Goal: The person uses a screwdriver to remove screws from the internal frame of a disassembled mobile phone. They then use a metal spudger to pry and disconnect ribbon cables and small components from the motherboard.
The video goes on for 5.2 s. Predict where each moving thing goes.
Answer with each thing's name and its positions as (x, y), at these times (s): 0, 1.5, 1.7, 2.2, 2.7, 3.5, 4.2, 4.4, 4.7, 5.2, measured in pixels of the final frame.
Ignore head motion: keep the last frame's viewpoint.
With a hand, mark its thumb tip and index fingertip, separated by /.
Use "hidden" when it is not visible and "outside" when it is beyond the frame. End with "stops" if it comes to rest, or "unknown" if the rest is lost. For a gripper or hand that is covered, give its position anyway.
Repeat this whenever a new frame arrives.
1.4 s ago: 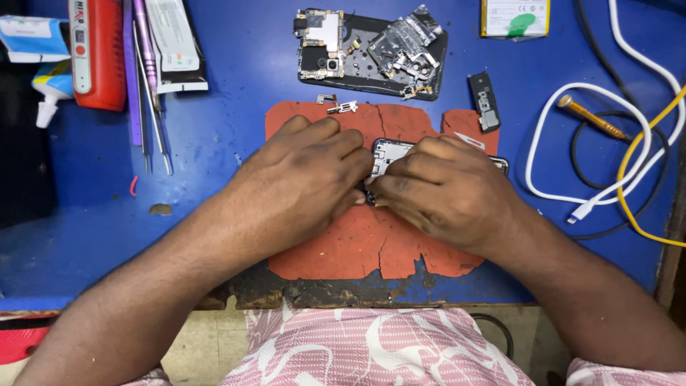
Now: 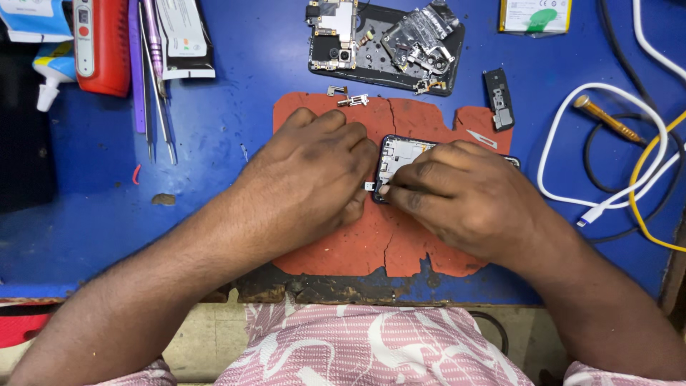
opened phone frame with orange ribbon cable: (446, 176) (446, 176) (446, 176) (432, 182) (426, 185) (413, 186) stops
small black and silver phone component: (369, 187) (343, 163) (331, 145) hidden hidden hidden hidden hidden hidden hidden
left hand: (355, 190)/(356, 166) (335, 178)/(315, 162) (323, 158)/(300, 142) (372, 196)/(374, 143) (371, 229)/(390, 141) (351, 228)/(366, 145) (369, 228)/(383, 140) (369, 226)/(385, 141) (370, 228)/(385, 144) (377, 230)/(392, 139)
right hand: (413, 207)/(393, 191) (449, 154)/(444, 140) (446, 177)/(447, 126) (416, 229)/(414, 128) (488, 122)/(485, 107) (539, 100)/(541, 88) (457, 171)/(468, 158) (458, 172)/(471, 159) (459, 171)/(474, 162) (498, 146)/(512, 133)

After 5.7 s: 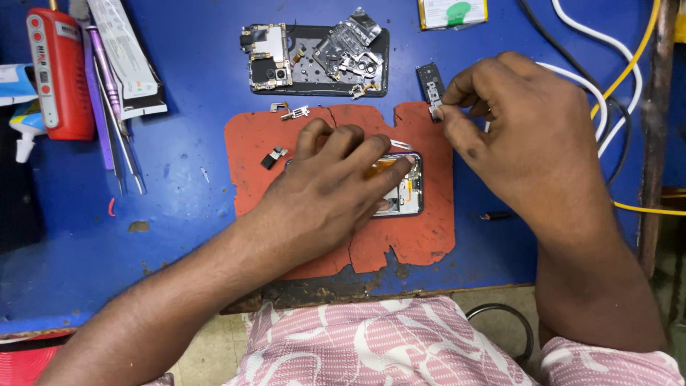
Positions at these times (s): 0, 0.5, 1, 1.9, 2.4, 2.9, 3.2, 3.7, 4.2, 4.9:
opened phone frame with orange ribbon cable: (356, 187) (348, 188) (343, 187) (344, 189) (345, 187) (336, 190) stops
left hand: (383, 194)/(403, 162) (363, 233)/(377, 172) (361, 237)/(371, 165) (360, 233)/(387, 170) (361, 231)/(383, 176) (348, 238)/(365, 179) (351, 239)/(365, 181) stops
right hand: (444, 111)/(455, 95) (414, 175)/(412, 155) (386, 179)/(396, 164) (419, 142)/(432, 130) (412, 141)/(427, 127) (435, 120)/(446, 105) (432, 126)/(438, 109) (422, 138)/(421, 122) (388, 178)/(381, 153) (385, 172)/(391, 140)

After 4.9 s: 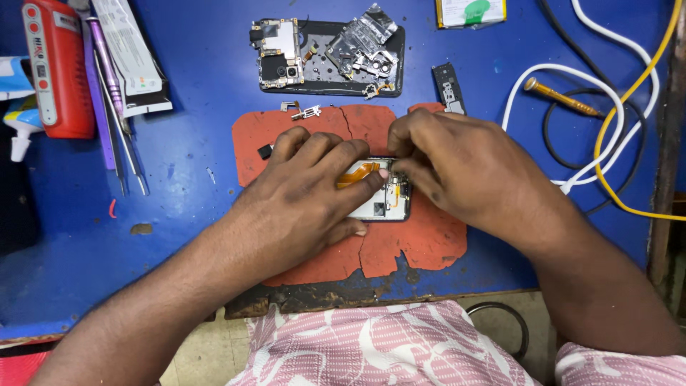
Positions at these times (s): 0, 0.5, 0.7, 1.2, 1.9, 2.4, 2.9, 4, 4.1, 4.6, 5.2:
opened phone frame with orange ribbon cable: (344, 189) (344, 185) (348, 186) (348, 186) (345, 186) (343, 186) (343, 192) (347, 172) (345, 171) (346, 158) (347, 157)
silver scalpel blade: (409, 140) (409, 140) (409, 140) (409, 140) (409, 140) (409, 140) (409, 140) (429, 155) (443, 143) (443, 151) (444, 149)
left hand: (358, 241)/(379, 180) (359, 237)/(377, 180) (365, 239)/(381, 178) (365, 237)/(381, 179) (357, 235)/(379, 175) (361, 234)/(378, 176) (356, 231)/(371, 175) (355, 216)/(371, 151) (354, 212)/(370, 149) (368, 198)/(370, 140) (370, 198)/(368, 139)
right hand: (397, 170)/(406, 138) (432, 121)/(436, 105) (510, 80)/(506, 76) (518, 83)/(514, 73) (406, 186)/(414, 172) (400, 189)/(408, 178) (501, 88)/(508, 81) (437, 160)/(439, 144) (447, 146)/(449, 133) (441, 155)/(436, 141) (441, 155)/(436, 142)

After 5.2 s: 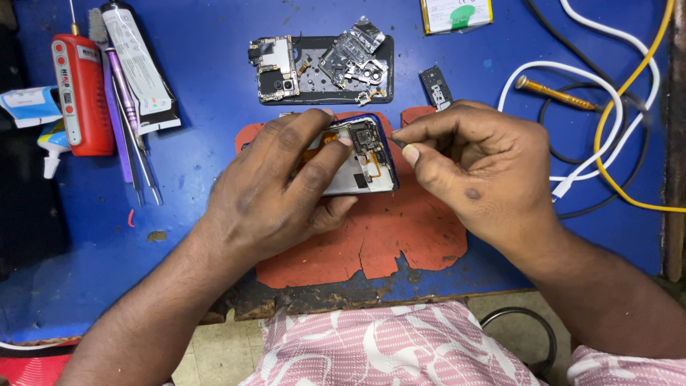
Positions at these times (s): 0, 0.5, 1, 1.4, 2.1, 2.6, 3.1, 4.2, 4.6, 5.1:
opened phone frame with orange ribbon cable: (324, 160) (322, 159) (322, 164) (322, 163) (323, 164) (324, 160) (323, 165) (331, 178) (326, 165) (327, 164)
left hand: (351, 198)/(340, 140) (351, 191)/(340, 137) (350, 197)/(342, 144) (349, 196)/(337, 140) (351, 194)/(339, 140) (355, 191)/(341, 138) (353, 189)/(343, 143) (365, 212)/(350, 158) (351, 183)/(336, 136) (356, 183)/(340, 132)
right hand: (413, 152)/(406, 139) (411, 157)/(403, 140) (421, 144)/(408, 141) (413, 147)/(404, 135) (411, 151)/(400, 140) (407, 155)/(403, 138) (410, 159)/(400, 147) (431, 152)/(421, 143) (415, 145)/(417, 129) (405, 147)/(406, 130)

